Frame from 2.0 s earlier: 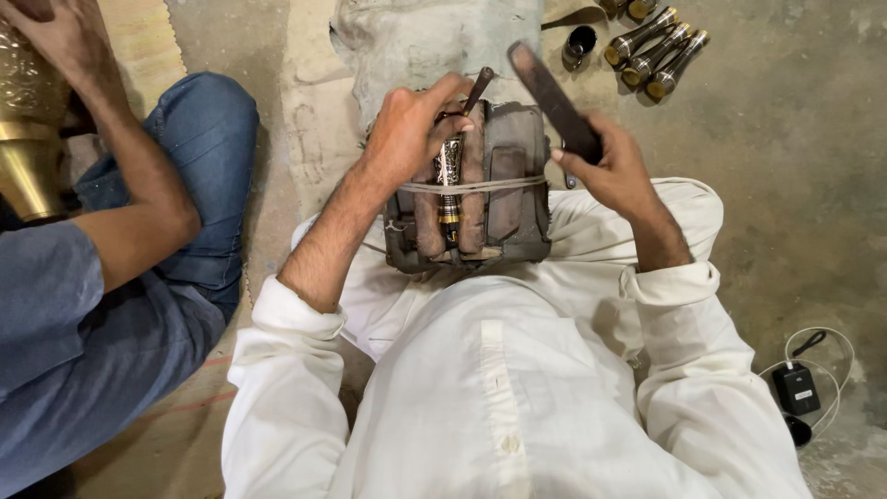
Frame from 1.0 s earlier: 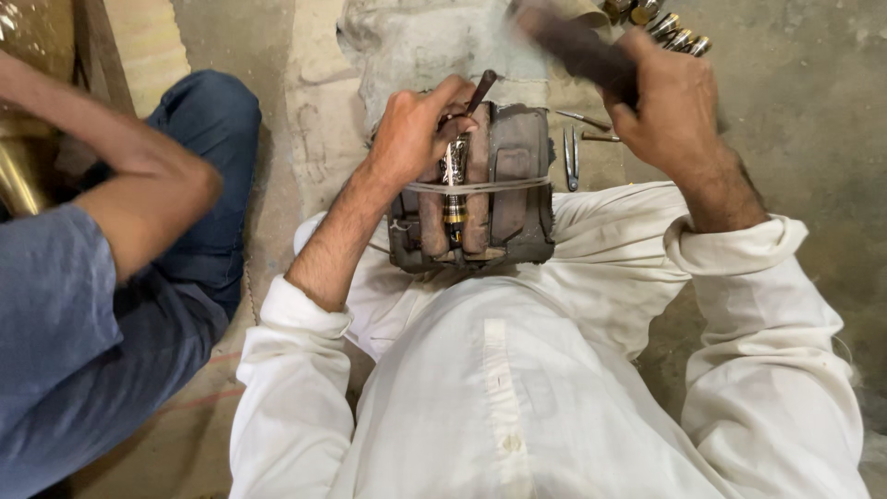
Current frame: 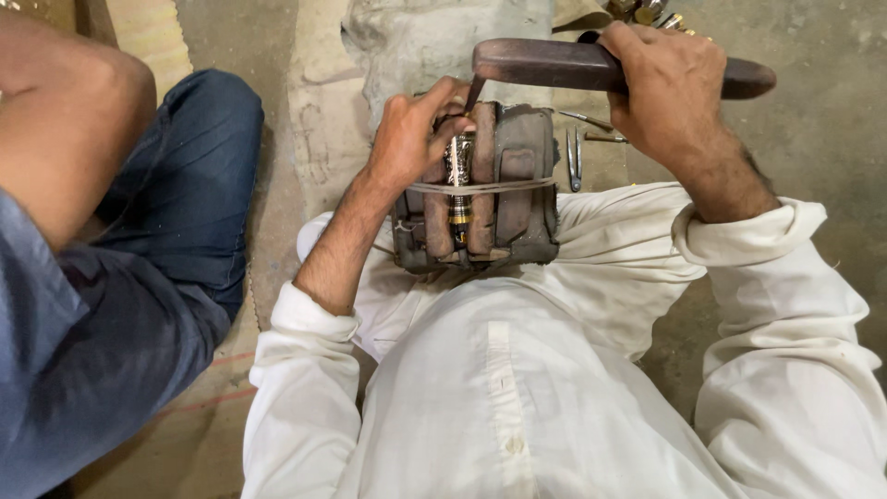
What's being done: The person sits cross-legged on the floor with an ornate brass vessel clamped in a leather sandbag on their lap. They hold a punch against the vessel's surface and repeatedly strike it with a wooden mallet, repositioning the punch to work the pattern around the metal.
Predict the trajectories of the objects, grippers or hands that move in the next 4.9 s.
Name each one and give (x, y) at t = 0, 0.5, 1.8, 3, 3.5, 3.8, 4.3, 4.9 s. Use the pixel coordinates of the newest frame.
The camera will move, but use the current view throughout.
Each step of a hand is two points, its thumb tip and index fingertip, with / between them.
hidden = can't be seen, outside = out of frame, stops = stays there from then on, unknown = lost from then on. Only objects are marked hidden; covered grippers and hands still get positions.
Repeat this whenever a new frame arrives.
dark wooden mallet stick: (624, 69) (614, 48) (607, 63) (558, 92) (483, 107) (532, 83) (570, 107) (561, 92)
small metal punch: (473, 97) (472, 97) (483, 95) (417, 87) (404, 149) (422, 130) (459, 125) (459, 125)
left hand: (474, 122)/(467, 88) (469, 119)/(462, 89) (485, 123)/(481, 95) (433, 121)/(424, 91) (424, 171)/(413, 147) (445, 150)/(428, 128) (471, 139)/(456, 113) (470, 141)/(452, 115)
right hand: (616, 82)/(615, 53) (622, 71)/(619, 41) (604, 85)/(604, 49) (532, 129)/(538, 104) (452, 131)/(480, 111) (501, 115)/(516, 97) (552, 140)/(559, 113) (542, 117)/(554, 84)

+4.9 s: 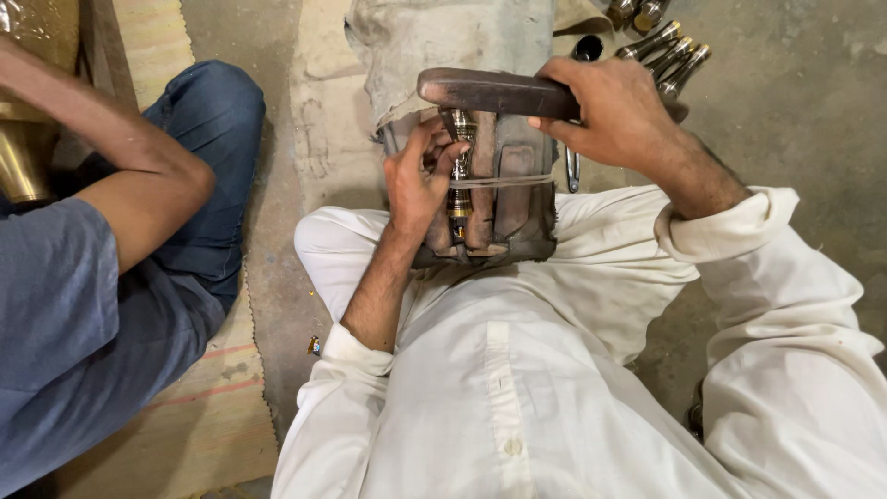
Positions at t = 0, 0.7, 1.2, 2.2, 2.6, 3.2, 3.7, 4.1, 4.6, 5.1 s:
dark wooden mallet stick: (552, 98) (569, 57) (588, 41) (592, 40) (618, 47) (590, 36) (572, 95) (594, 82) (595, 73) (606, 82)
small metal punch: (450, 129) (448, 128) (447, 126) (447, 125) (444, 126) (438, 121) (469, 114) stops
left hand: (462, 145)/(444, 119) (460, 145)/(443, 122) (459, 144)/(440, 119) (454, 141)/(439, 115) (452, 144)/(436, 118) (450, 143)/(434, 124) (469, 140)/(465, 107) (469, 137)/(463, 101) stops
right hand: (532, 123)/(545, 90) (572, 72)/(567, 46) (586, 67)/(568, 35) (589, 56)/(581, 31) (591, 64)/(578, 41) (567, 50)/(553, 31) (561, 113)/(570, 89) (589, 92)/(590, 68) (588, 91)/(591, 65) (594, 89)/(600, 69)

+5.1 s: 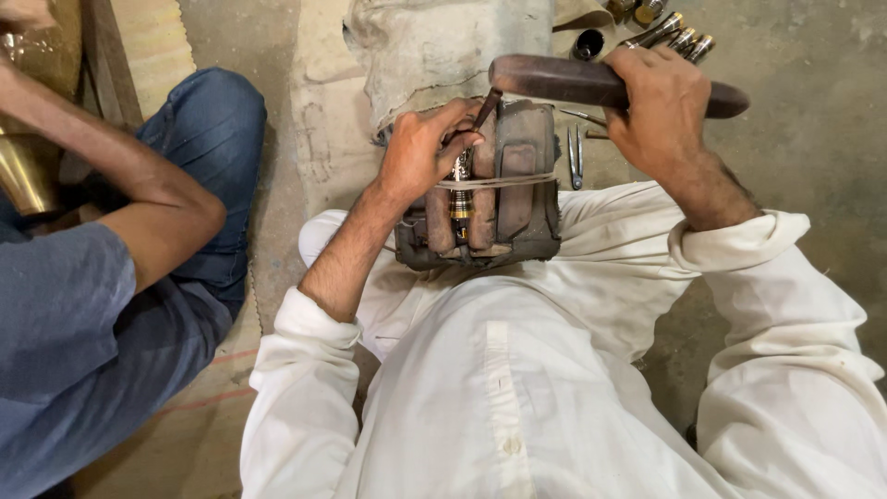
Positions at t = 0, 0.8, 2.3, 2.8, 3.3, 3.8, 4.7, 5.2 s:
dark wooden mallet stick: (619, 87) (576, 103) (597, 55) (611, 49) (605, 48) (592, 42) (467, 95) (520, 67)
small metal punch: (484, 112) (444, 123) (449, 139) (445, 135) (445, 129) (440, 133) (384, 152) (430, 104)
left hand: (483, 138)/(479, 104) (461, 137)/(443, 119) (465, 154)/(447, 135) (463, 151)/(445, 130) (464, 147)/(445, 127) (455, 149)/(434, 130) (411, 165)/(387, 149) (443, 129)/(431, 95)
right hand: (607, 95)/(614, 75) (560, 129)/(575, 103) (594, 68)/(582, 53) (591, 67)/(581, 45) (593, 61)/(585, 40) (598, 58)/(583, 34) (439, 128)/(468, 100) (499, 111)/(524, 101)

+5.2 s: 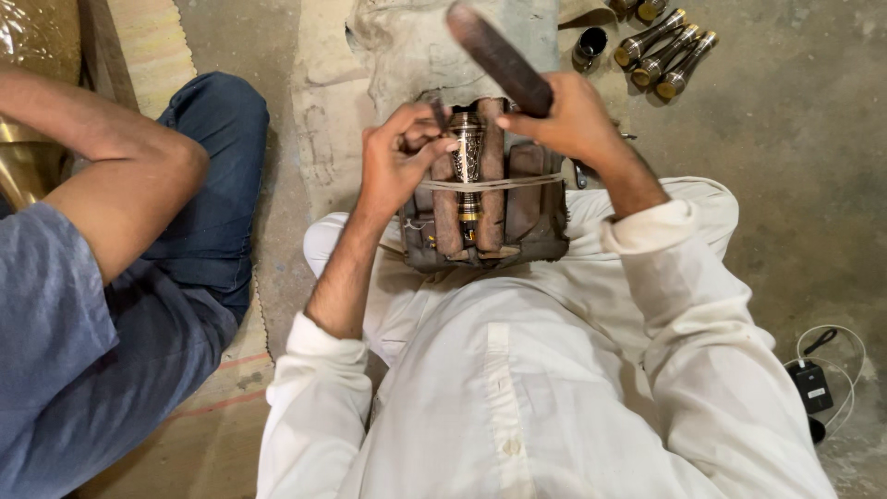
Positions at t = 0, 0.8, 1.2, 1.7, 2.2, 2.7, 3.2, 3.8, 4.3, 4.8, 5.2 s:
dark wooden mallet stick: (524, 86) (617, 121) (627, 134) (601, 88) (605, 71) (611, 83) (625, 93) (616, 67) (625, 94) (555, 162) (568, 139)
small metal punch: (441, 119) (491, 123) (473, 107) (476, 115) (478, 117) (479, 118) (480, 119) (475, 115) (477, 114) (450, 106) (468, 109)
left hand: (452, 142)/(442, 111) (481, 145)/(488, 120) (474, 134)/(472, 101) (472, 137)/(470, 107) (471, 139)/(473, 106) (473, 143)/(471, 111) (473, 141)/(475, 107) (474, 138)/(472, 105) (473, 141)/(469, 110) (460, 133)/(448, 99) (473, 134)/(462, 95)
right hand: (504, 126)/(527, 117) (610, 134)/(607, 94) (616, 146)/(614, 113) (604, 104)/(606, 75) (611, 93)/(615, 64) (615, 102)/(615, 75) (619, 103)/(616, 74) (626, 93)/(632, 66) (626, 113)/(614, 75) (535, 194)/(538, 175) (552, 171)/(568, 154)

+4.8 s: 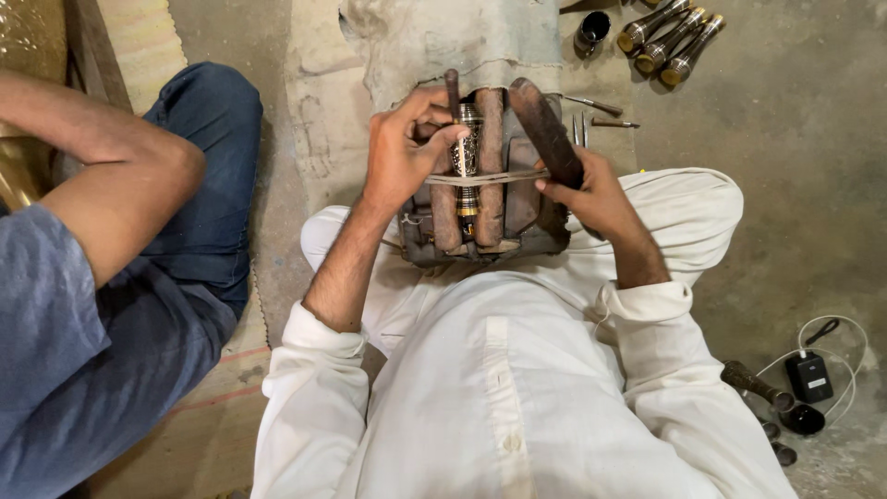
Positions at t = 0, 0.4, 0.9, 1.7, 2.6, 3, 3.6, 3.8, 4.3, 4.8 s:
dark wooden mallet stick: (559, 155) (572, 132) (586, 88) (603, 75) (617, 68) (609, 82) (596, 86) (614, 50) (614, 59) (607, 42)
small metal punch: (453, 100) (472, 103) (479, 103) (477, 102) (483, 104) (481, 106) (466, 100) stops
left hand: (464, 127)/(452, 93) (476, 128)/(466, 89) (480, 129)/(468, 100) (476, 129)/(468, 94) (477, 130)/(475, 97) (476, 130)/(477, 96) (466, 124)/(458, 90) (464, 128)/(456, 95) (465, 124)/(458, 92) (471, 123)/(460, 89)
right hand: (538, 188)/(542, 169) (556, 165)/(572, 147) (573, 104)/(590, 81) (605, 87)/(605, 67) (590, 90)/(613, 63) (605, 101)/(615, 73) (590, 100)/(598, 82) (593, 68)/(616, 41) (611, 68)/(608, 45) (609, 62)/(613, 32)

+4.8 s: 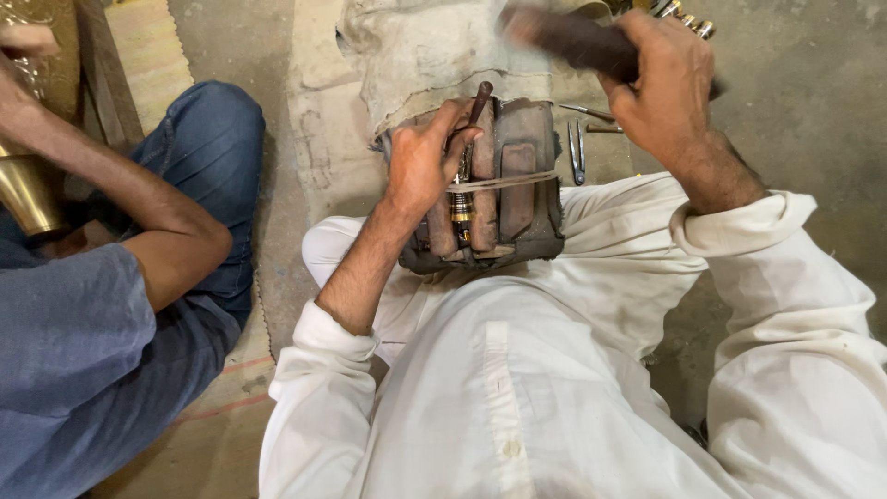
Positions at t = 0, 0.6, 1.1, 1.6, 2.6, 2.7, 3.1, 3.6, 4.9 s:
dark wooden mallet stick: (607, 51) (612, 73) (607, 73) (617, 60) (576, 84) (561, 55) (559, 39) (555, 43) (524, 36)
small metal punch: (477, 107) (480, 108) (483, 105) (486, 106) (447, 117) (446, 118) (449, 115) (453, 115) (452, 108)
left hand: (478, 131)/(467, 98) (475, 131)/(471, 98) (480, 133)/(474, 99) (480, 131)/(478, 101) (460, 137)/(443, 114) (460, 136)/(442, 118) (459, 135)/(441, 112) stops
right hand: (609, 70)/(612, 43) (612, 85)/(603, 56) (597, 83)/(608, 65) (597, 83)/(616, 58) (558, 103)/(564, 74) (542, 75)/(559, 45) (565, 58)/(545, 29) (550, 58)/(534, 36) (530, 55)/(524, 20)

